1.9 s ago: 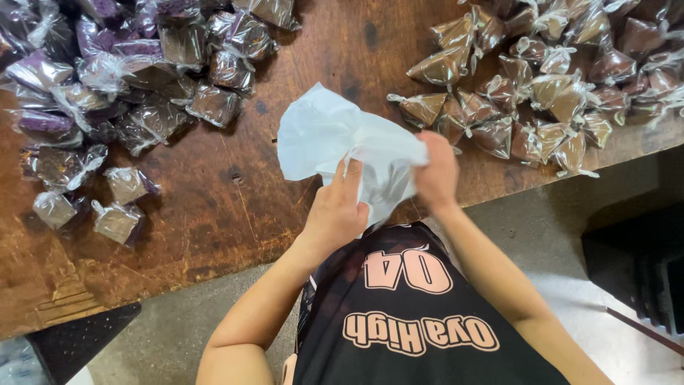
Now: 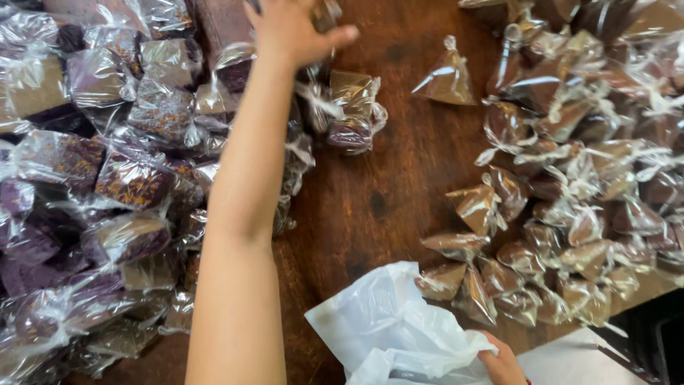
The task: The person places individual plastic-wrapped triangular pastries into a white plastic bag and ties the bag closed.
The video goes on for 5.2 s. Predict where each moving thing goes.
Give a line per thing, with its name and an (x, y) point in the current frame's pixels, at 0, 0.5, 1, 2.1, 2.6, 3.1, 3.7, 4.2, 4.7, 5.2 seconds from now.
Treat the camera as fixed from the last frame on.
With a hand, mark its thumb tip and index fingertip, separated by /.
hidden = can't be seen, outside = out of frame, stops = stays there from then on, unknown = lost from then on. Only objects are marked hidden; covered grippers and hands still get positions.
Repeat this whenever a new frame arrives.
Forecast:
white plastic bag: (401, 332) (405, 344) outside outside outside outside outside outside outside outside
bunch of wrapped purple cakes: (337, 91) (398, 207) (370, 305) (427, 349) (403, 344) outside (443, 375) outside outside outside
wrapped purple square cake: hidden outside outside outside outside outside outside outside (348, 308) (337, 332)
wrapped purple square cake: hidden hidden (353, 271) (353, 271) (353, 271) (353, 271) (353, 271) (353, 271) (366, 262) (343, 293)
left hand: (351, 39)/outside (423, 221)/(415, 178) (347, 308)/(320, 289) (424, 373)/(429, 328) (404, 354)/(412, 342) outside (453, 368)/(446, 348) (296, 361)/(254, 361) (371, 265)/(344, 257) (345, 301)/(315, 268)
right hand: (472, 343)/(462, 328) (482, 373)/(481, 357) outside outside outside outside outside outside outside outside

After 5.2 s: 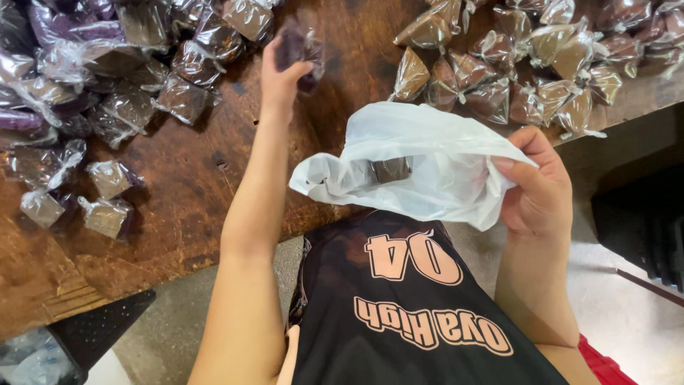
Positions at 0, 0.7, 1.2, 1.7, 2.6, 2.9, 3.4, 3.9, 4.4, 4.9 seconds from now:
white plastic bag: (417, 163) (422, 140) (406, 131) (403, 130) (404, 145) (413, 156) (410, 159) (414, 153) (407, 145) (419, 151)
bunch of wrapped purple cakes: (391, 169) (395, 149) (397, 137) (396, 134) (402, 145) (404, 154) hidden hidden hidden hidden
pair of wrapped purple cakes: hidden hidden outside outside outside (327, 42) (413, 177) hidden hidden hidden
wrapped purple square cake: hidden (252, 16) (252, 16) (252, 16) (252, 16) (252, 16) (252, 16) (258, 15) outside (268, 30)
wrapped purple square cake: hidden outside outside outside outside outside outside outside outside (293, 56)
left hand: (310, 64)/(281, 29) (402, 231)/(431, 188) outside outside (360, 9)/outside (304, 78)/(319, 31) (422, 187)/(418, 141) (279, 45)/outside outside (285, 52)/(265, 27)
right hand: (505, 161)/(510, 151) (480, 149)/(465, 149) (478, 123)/(470, 128) (468, 121)/(460, 125) (459, 170)/(466, 153) (495, 170)/(490, 162) (476, 165)/(468, 171) (499, 150)/(483, 147) (472, 139)/(456, 136) (480, 156)/(483, 148)

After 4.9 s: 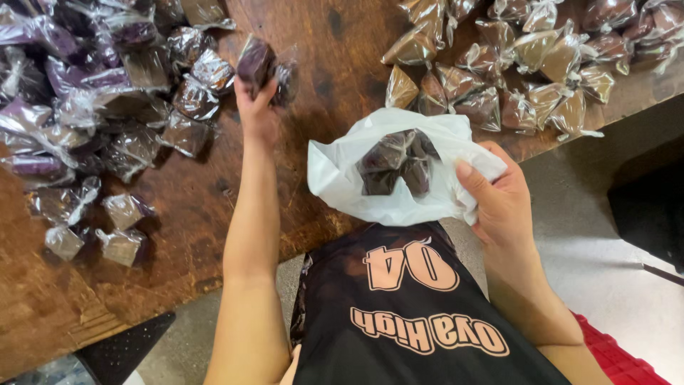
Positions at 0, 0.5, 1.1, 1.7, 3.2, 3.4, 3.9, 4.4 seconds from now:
white plastic bag: (401, 168) (405, 191) (410, 193) (441, 185) (424, 183) (417, 183) (409, 190) (397, 194)
wrapped purple square cake: (255, 62) (395, 185) hidden hidden hidden hidden hidden hidden
wrapped purple square cake: (282, 83) (408, 192) hidden hidden hidden hidden hidden hidden
bunch of wrapped brown triangular pastries: hidden hidden hidden hidden (495, 130) (475, 128) (450, 137) (467, 139)
left hand: (273, 82)/(252, 60) (395, 204)/(392, 158) (368, 194)/(370, 158) (305, 224)/(341, 198) (400, 210)/(379, 153) (394, 215)/(371, 158) (382, 228)/(354, 177) (347, 237)/(315, 187)
right hand: (459, 169)/(462, 161) (466, 195)/(460, 189) (492, 204)/(475, 195) (549, 161)/(539, 158) (476, 139)/(517, 113) (472, 138)/(502, 108) (462, 129)/(479, 106) (505, 120)/(518, 105)

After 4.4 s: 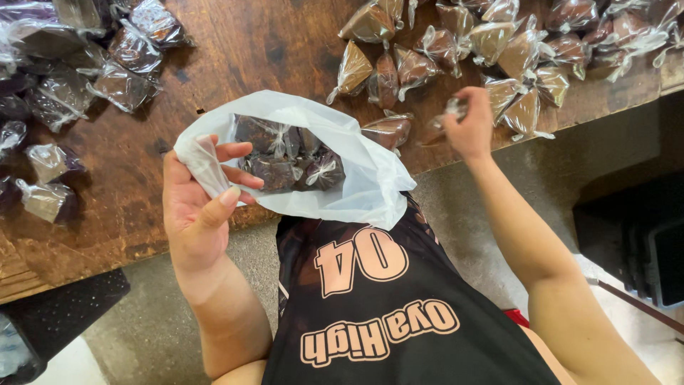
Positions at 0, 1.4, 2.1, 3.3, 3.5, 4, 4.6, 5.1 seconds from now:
white plastic bag: (299, 158) (301, 162) (291, 139) (291, 161) (256, 157) (286, 163) (285, 141) (296, 132)
bunch of wrapped brown triangular pastries: (417, 126) (451, 158) (275, 158) (256, 171) hidden hidden hidden hidden
bunch of wrapped brown triangular pastries: (427, 58) (427, 58) (418, 51) (426, 84) (336, 184) (265, 169) hidden hidden
bunch of wrapped brown triangular pastries: hidden hidden hidden hidden (421, 44) (447, 31) (468, 20) (453, 21)
left hand: (232, 194)/(208, 139) (246, 213)/(239, 143) (212, 208)/(202, 154) (219, 228)/(210, 163) (217, 225)/(215, 155) (195, 190)/(213, 123) (197, 146)/(183, 116) (233, 136)/(210, 115)
right hand: (455, 110)/(468, 96) (451, 104)/(414, 98) (415, 49)/(425, 12) (426, 74)/(407, 44) (323, 175)/(297, 143) (291, 188)/(282, 162) (481, 23)/(478, 12) (439, 42)/(459, 8)

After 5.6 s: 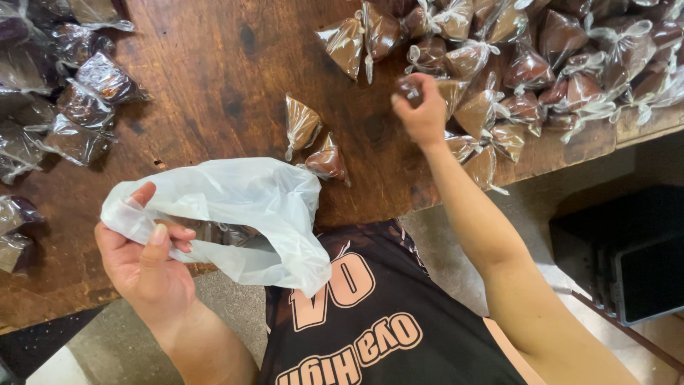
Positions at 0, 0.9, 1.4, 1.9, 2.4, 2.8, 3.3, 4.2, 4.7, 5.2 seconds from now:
white plastic bag: (230, 219) (230, 224) (225, 230) (194, 254) (150, 276) (245, 271) (476, 370) outside outside outside
bunch of wrapped brown triangular pastries: (413, 91) (422, 12) (416, 11) (158, 374) (101, 326) hidden hidden hidden hidden hidden
left hand: (157, 231)/(133, 210) (166, 232)/(141, 213) (165, 243)/(134, 212) (123, 302)/(134, 227) (59, 375)/(130, 275) (30, 378)/(115, 306) (400, 364)/(425, 318) outside outside outside
right hand: (396, 96)/(411, 75) (418, 37)/outside (408, 20)/outside (283, 351)/(250, 345) (270, 223)/(260, 192) (355, 258)/(348, 256) outside outside outside outside

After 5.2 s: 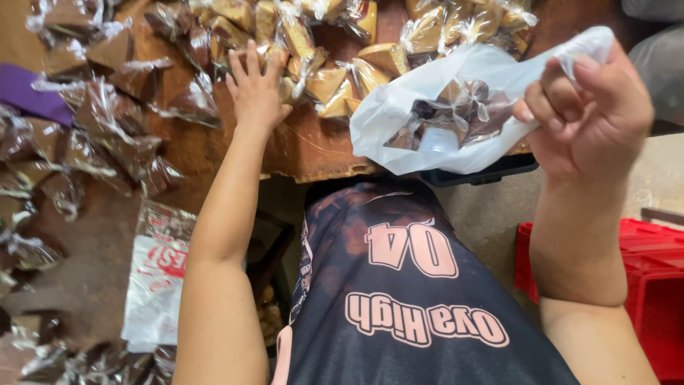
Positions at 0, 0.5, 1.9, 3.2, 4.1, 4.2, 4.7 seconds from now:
white plastic bag: (460, 109) (463, 104) (488, 111) (472, 110) (481, 116) (490, 119) (484, 132)
bunch of wrapped yellow triangular pastries: (276, 73) (280, 72) (497, 125) (473, 123) (480, 127) (485, 125) hidden
bunch of wrapped yellow triangular pastries: hidden (234, 35) (234, 35) (223, 41) (244, 45) (253, 40) (476, 138)
left hand: (288, 110)/(276, 54) (290, 112)/(284, 64) (490, 170)/(497, 126) (210, 8)/(204, 24) (250, 39)/(246, 33) (257, 51)/(257, 27) (500, 142)/(504, 117)
right hand: (589, 75)/(579, 89) (590, 103)/(571, 113) (609, 138)/(577, 139) (617, 101)/(593, 113) (621, 123)/(602, 134) (619, 132)/(600, 135) (582, 178)/(560, 145)

